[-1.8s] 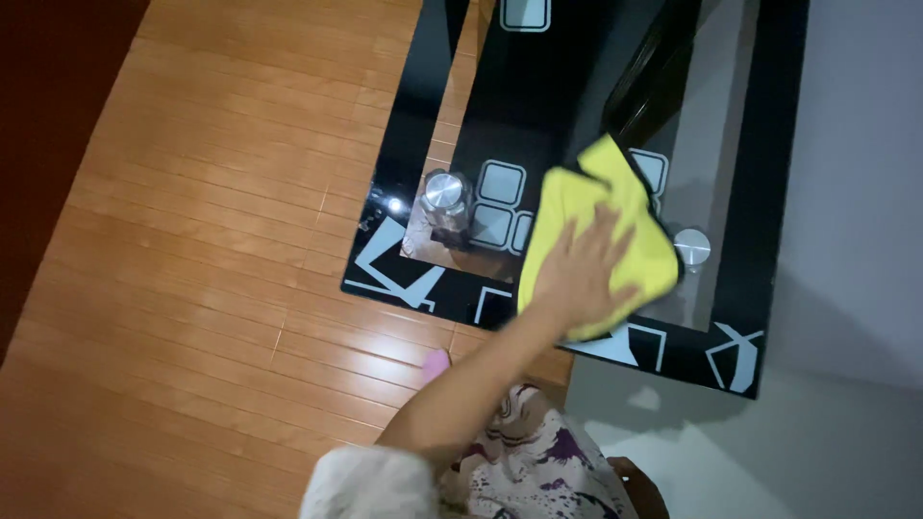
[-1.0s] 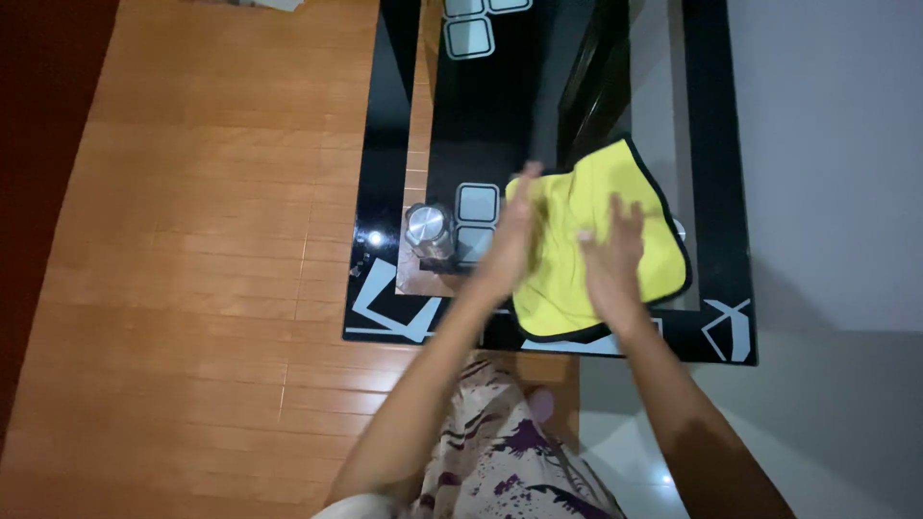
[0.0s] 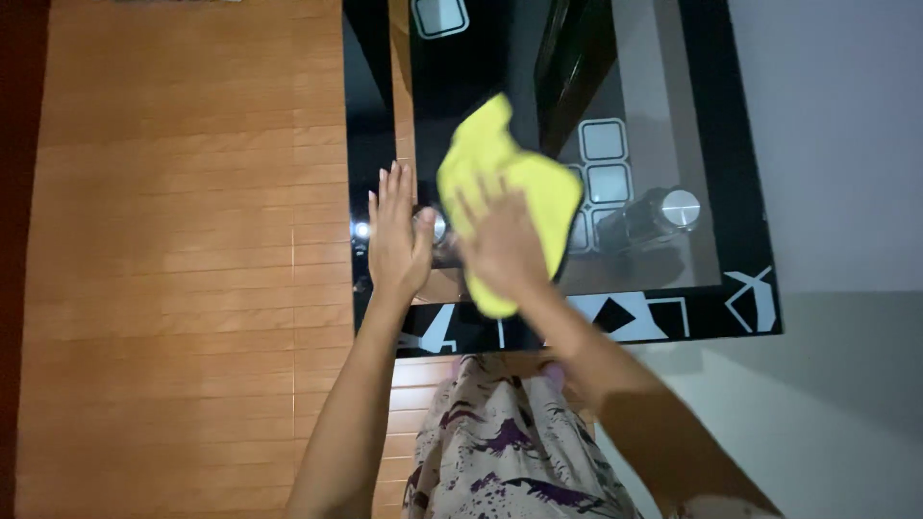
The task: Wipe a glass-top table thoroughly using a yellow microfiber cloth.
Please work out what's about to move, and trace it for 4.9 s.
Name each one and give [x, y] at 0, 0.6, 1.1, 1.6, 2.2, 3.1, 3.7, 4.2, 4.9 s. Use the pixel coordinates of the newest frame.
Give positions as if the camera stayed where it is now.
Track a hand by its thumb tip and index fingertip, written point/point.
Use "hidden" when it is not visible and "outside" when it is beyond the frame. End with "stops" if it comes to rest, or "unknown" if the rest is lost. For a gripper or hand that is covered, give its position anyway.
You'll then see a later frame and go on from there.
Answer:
yellow microfiber cloth: [506, 203] [496, 167] [512, 224] [523, 245] [526, 289] [695, 211] [523, 178] outside outside
left hand: [429, 209]/[409, 165] [310, 257]/[309, 221] [343, 255]/[321, 222] [354, 256]/[331, 222] [419, 232]/[390, 188] [457, 231]/[420, 181] [481, 138]/[442, 93] [499, 134]/[450, 90] [485, 124]/[428, 79]
right hand: [451, 237]/[486, 201] [445, 198]/[452, 159] [458, 273]/[454, 223] [473, 292]/[469, 241] [488, 318]/[486, 305] [619, 228]/[652, 193] [487, 223]/[479, 190] outside outside

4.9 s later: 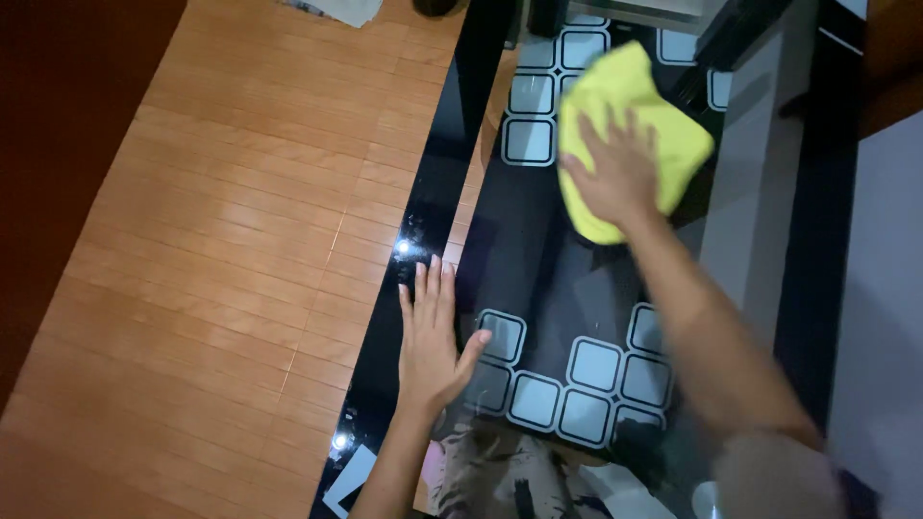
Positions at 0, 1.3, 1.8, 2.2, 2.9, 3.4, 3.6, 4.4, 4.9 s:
yellow microfiber cloth: [629, 143] [585, 419] [569, 345] [740, 478] [588, 446] [394, 344] [494, 440] [554, 516] [542, 381]
left hand: [492, 330]/[449, 266] [475, 325]/[440, 270] [476, 325]/[448, 275] [410, 429]/[393, 371] [405, 419]/[384, 364] [407, 426]/[378, 361] [408, 427]/[378, 363] [413, 431]/[385, 370] [412, 427]/[389, 370]
right hand: [556, 162]/[572, 122] [535, 446]/[527, 400] [515, 361]/[526, 316] [659, 451]/[699, 415] [530, 446]/[533, 400] [365, 383]/[359, 345] [464, 462]/[456, 432] [497, 518]/[506, 465] [486, 389]/[506, 361]

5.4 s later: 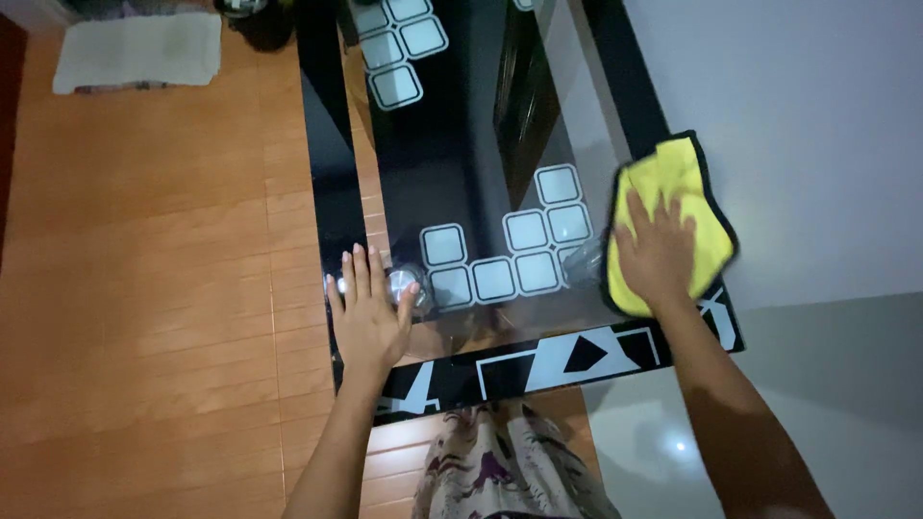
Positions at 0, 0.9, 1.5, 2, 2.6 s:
yellow microfiber cloth: [669, 228] [624, 151] [659, 143] [519, 195] [496, 37]
left hand: [418, 286]/[375, 250] [438, 271]/[396, 240] [457, 200]/[418, 167] [454, 192]/[416, 161] [453, 193]/[412, 161]
right hand: [611, 234]/[623, 198] [567, 168]/[579, 134] [607, 157]/[619, 124] [491, 221]/[477, 183] [458, 65]/[465, 29]

